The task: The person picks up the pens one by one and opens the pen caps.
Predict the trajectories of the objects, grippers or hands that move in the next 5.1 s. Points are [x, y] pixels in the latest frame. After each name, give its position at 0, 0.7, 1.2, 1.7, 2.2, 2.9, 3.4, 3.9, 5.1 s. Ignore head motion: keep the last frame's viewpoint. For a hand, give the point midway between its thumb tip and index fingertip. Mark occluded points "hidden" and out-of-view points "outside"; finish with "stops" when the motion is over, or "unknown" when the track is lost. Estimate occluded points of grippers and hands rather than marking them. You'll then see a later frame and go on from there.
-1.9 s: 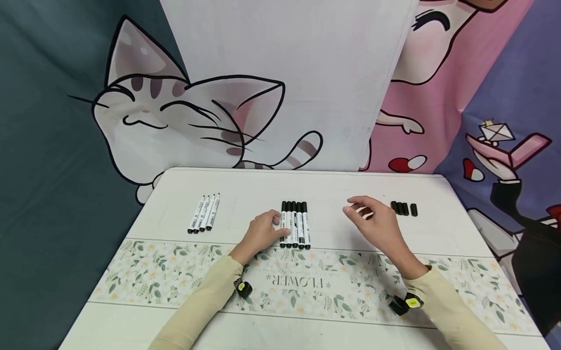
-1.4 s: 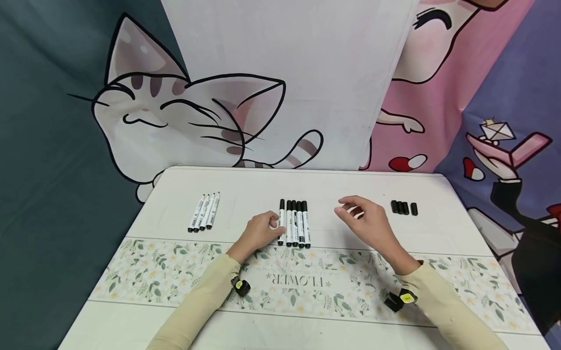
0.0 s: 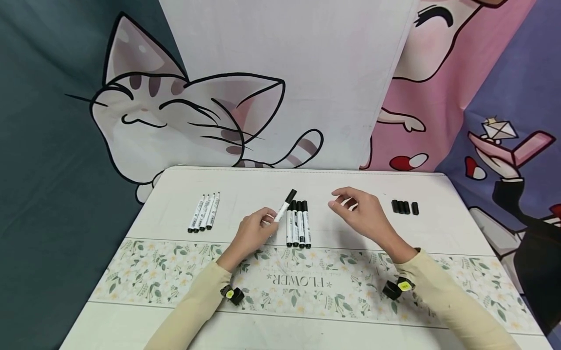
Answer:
white marker pen: [280, 215] [288, 225] [290, 228] [293, 229] [294, 231] [292, 235] [291, 238] [287, 234] [249, 205]
black pen cap: [291, 196] [307, 214] [310, 219] [314, 217] [315, 221] [314, 228] [314, 231] [318, 222] [332, 211]
left hand: [276, 220] [283, 230] [286, 231] [294, 235] [293, 236] [293, 239] [292, 242] [290, 240] [248, 209]
right hand: [330, 200] [310, 210] [306, 222] [309, 219] [310, 223] [310, 232] [310, 233] [314, 227] [331, 213]

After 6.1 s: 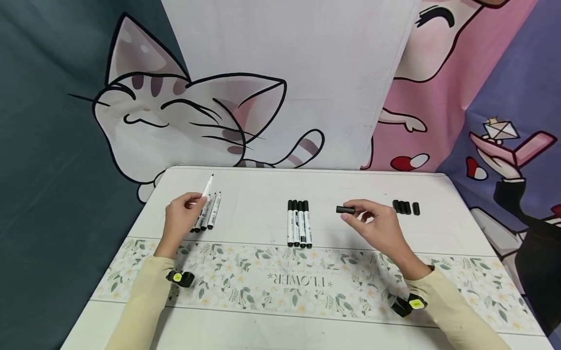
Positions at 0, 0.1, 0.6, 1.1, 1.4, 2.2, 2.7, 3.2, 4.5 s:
white marker pen: [204, 194] [201, 195] [194, 203] [193, 209] stops
black pen cap: [345, 209] [347, 209] [352, 210] [358, 208] [363, 206] [383, 199] [395, 195] [408, 194] [421, 206]
left hand: [202, 197] [199, 197] [191, 204] [188, 209] [189, 210] [191, 205] [209, 202] [236, 208] [258, 221]
right hand: [344, 212] [346, 211] [351, 212] [359, 211] [363, 208] [383, 200] [399, 196] [412, 195] [426, 205]

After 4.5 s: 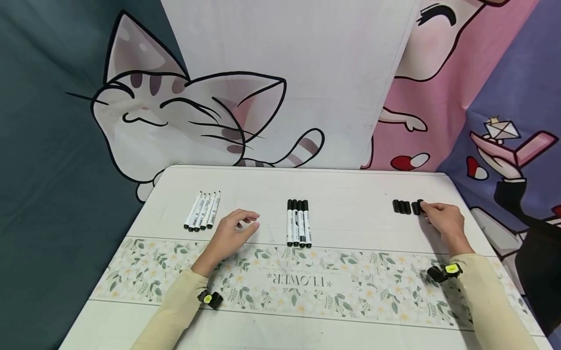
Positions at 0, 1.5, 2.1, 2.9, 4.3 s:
white marker pen: [290, 225] [290, 225] [290, 225] [290, 224] [282, 216]
left hand: [257, 221] [281, 218] [288, 223] [290, 225] [278, 223]
right hand: [426, 205] [376, 196] [347, 209] [326, 217] [325, 208]

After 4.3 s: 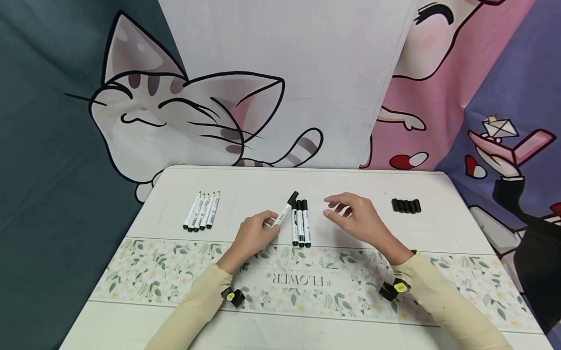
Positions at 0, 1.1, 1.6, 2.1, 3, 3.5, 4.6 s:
white marker pen: [281, 216] [288, 227] [290, 229] [289, 231] [290, 236] [290, 237] [259, 210]
black pen cap: [293, 198] [309, 214] [311, 217] [310, 220] [312, 226] [312, 227] [335, 211]
left hand: [278, 222] [286, 229] [291, 233] [293, 236] [293, 240] [293, 240] [260, 216]
right hand: [324, 208] [308, 214] [308, 219] [306, 222] [309, 229] [310, 230] [335, 214]

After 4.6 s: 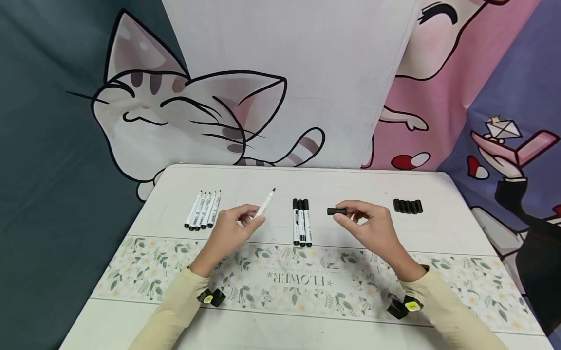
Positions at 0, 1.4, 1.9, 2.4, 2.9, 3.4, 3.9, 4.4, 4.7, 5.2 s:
white marker pen: [261, 209] [192, 196] [188, 201] [191, 204] stops
black pen cap: [337, 211] [364, 202] [378, 197] [388, 192] [399, 190] [413, 185] [423, 187] [426, 193] [426, 197] [425, 203]
left hand: [262, 215] [189, 196] [182, 202] [185, 206] [186, 207] [182, 205] [190, 202] [208, 205] [221, 209] [237, 213]
right hand: [337, 213] [366, 205] [380, 200] [392, 195] [403, 193] [416, 188] [427, 190] [430, 195] [431, 200] [431, 204]

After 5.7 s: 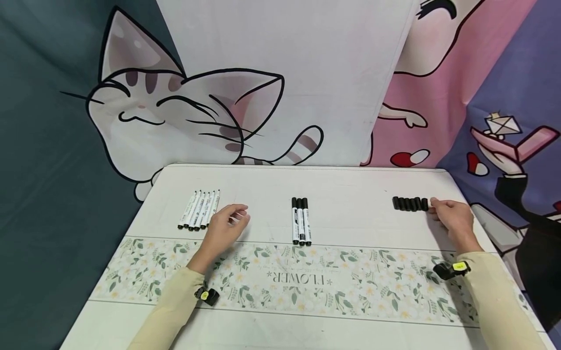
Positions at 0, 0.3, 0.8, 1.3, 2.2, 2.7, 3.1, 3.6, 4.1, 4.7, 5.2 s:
white marker pen: [295, 223] [295, 223] [295, 223] [295, 223] [293, 223] [292, 222] [285, 220] [280, 216] [273, 221] [282, 230] [284, 230]
black pen cap: [294, 202] [294, 202] [294, 202] [294, 202] [293, 203] [293, 202] [292, 204] [295, 201] [295, 208] [306, 222] [307, 223]
left hand: [247, 214] [259, 213] [279, 216] [291, 216] [295, 223] [289, 223] [279, 229] [274, 222] [271, 223] [278, 232] [282, 233]
right hand: [435, 202] [430, 196] [398, 191] [363, 202] [337, 214] [329, 211] [327, 209] [325, 208] [318, 212] [305, 221] [305, 226]

